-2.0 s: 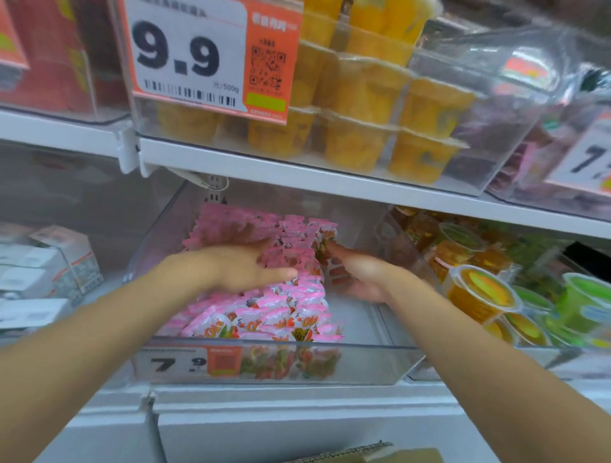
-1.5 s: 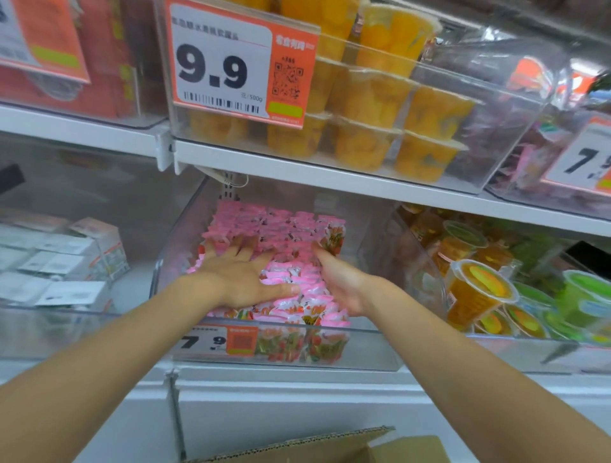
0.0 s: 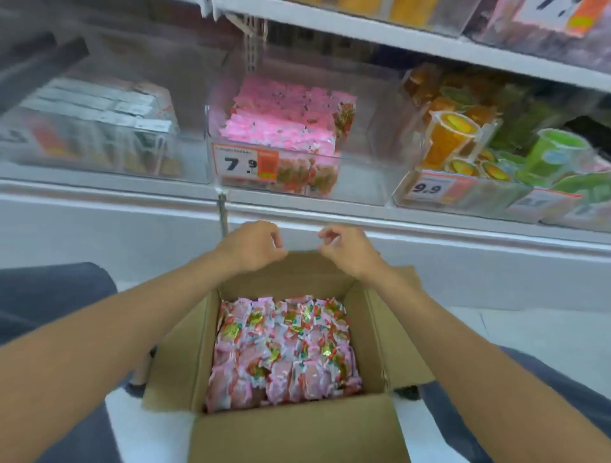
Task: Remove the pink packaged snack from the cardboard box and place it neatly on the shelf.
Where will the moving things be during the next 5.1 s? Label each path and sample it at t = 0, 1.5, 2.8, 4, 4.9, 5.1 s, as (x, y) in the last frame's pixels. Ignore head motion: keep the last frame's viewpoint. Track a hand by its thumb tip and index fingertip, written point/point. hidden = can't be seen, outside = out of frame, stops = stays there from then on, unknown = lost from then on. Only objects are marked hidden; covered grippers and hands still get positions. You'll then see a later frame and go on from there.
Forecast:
bunch of pink snack packets: hidden hidden (286, 320) (265, 326) stops
left hand: (286, 250)/(279, 251) (282, 323)/(281, 333) (285, 307)/(291, 308) (270, 318)/(259, 315) (275, 325)/(256, 315) (272, 327)/(267, 318)
right hand: (320, 246)/(318, 239) (306, 330)/(305, 313) (293, 321)/(289, 301) (308, 343)/(310, 324) (298, 323)/(300, 313) (289, 333)/(292, 332)

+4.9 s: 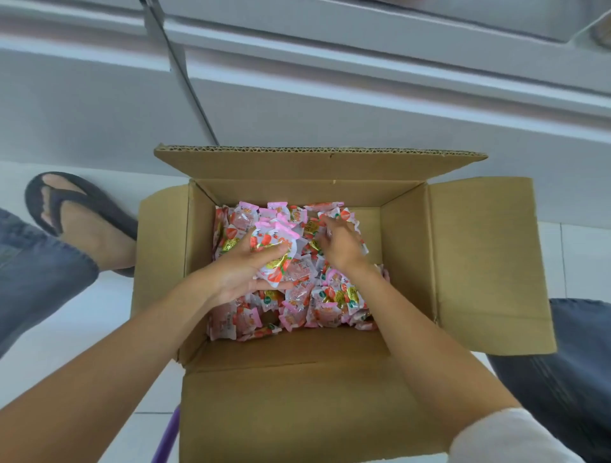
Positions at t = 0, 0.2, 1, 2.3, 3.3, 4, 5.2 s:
bunch of pink snack packets: (275, 247) (269, 247) (384, 62) outside outside outside outside
left hand: (290, 251)/(264, 227) (285, 252)/(278, 236) outside/(388, 26) outside outside outside outside
right hand: (321, 234)/(324, 219) (309, 243)/(312, 241) (379, 126)/(372, 49) outside outside outside outside

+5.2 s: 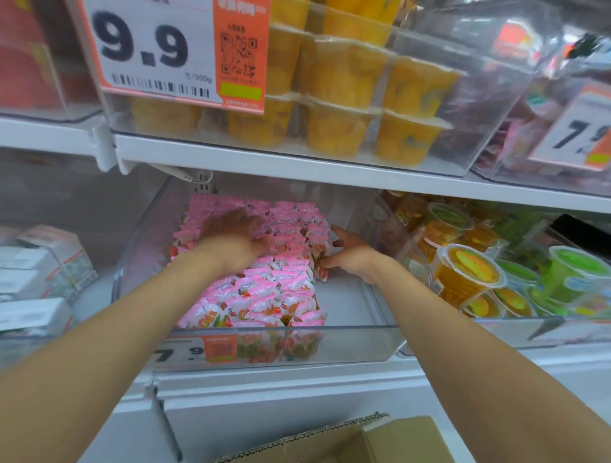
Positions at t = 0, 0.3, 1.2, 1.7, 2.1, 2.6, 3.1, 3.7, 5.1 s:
bunch of pink snack packets: hidden hidden hidden outside outside outside outside outside (351, 248)
left hand: (273, 236)/(263, 215) (279, 254)/(273, 250) outside outside outside outside outside outside (370, 283)/(365, 262)
right hand: (317, 265)/(327, 229) (331, 264)/(328, 239) outside outside outside outside outside outside (349, 262)/(338, 252)

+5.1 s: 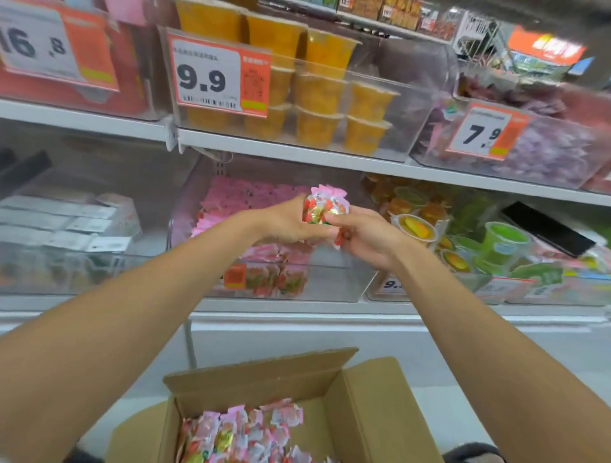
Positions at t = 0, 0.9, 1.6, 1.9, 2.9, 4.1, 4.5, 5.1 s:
bunch of pink snack packets: (326, 212) (324, 214) (316, 233) (312, 233) (308, 237) stops
left hand: (335, 234)/(335, 222) (308, 230)/(316, 216) (292, 237)/(292, 236) (292, 236)/(292, 236) (293, 239)/(285, 237) (284, 253)/(293, 237) (296, 250)/(299, 240) (293, 262)/(299, 239)
right hand: (324, 222)/(318, 216) (310, 216)/(313, 206) (303, 236)/(313, 223) (307, 243)/(307, 239) (310, 261)/(314, 265) (312, 248)/(312, 248) (292, 241)/(281, 235) (288, 252)/(287, 262)

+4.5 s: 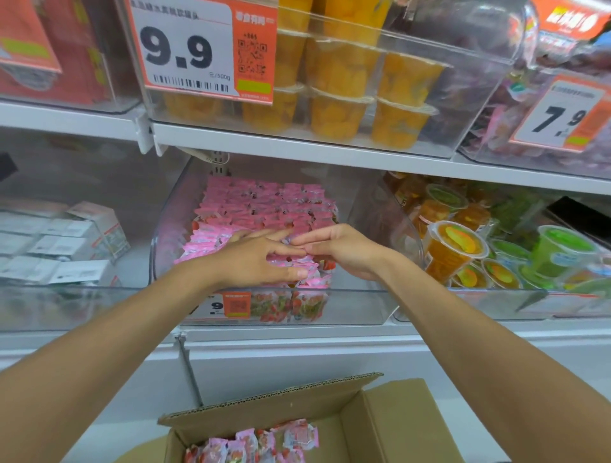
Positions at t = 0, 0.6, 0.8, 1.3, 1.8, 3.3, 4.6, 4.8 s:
left hand: (313, 272)/(313, 252) (308, 284)/(313, 251) (311, 274)/(308, 247) (265, 455)/(266, 452) outside outside outside outside
right hand: (304, 253)/(291, 246) (300, 268)/(300, 278) (314, 257)/(315, 258) (321, 439)/(313, 434) outside outside outside outside

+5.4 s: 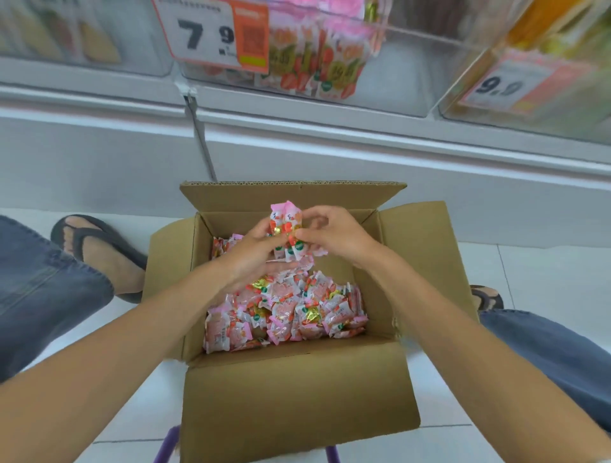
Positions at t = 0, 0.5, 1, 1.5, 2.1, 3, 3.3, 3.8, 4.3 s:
bunch of pink snack packets: (286, 230) (340, 73) outside (374, 46) (368, 53) (376, 64) (369, 72) (371, 68) (368, 58)
left hand: (291, 236)/(296, 221) (374, 77)/(345, 48) outside outside outside outside stops
right hand: (294, 233)/(294, 219) (361, 69)/(329, 79) outside (352, 41)/(358, 24) (365, 58)/(372, 34) (388, 52)/(401, 39) (372, 57)/(377, 32) (365, 67)/(375, 53) (372, 63)/(378, 37)

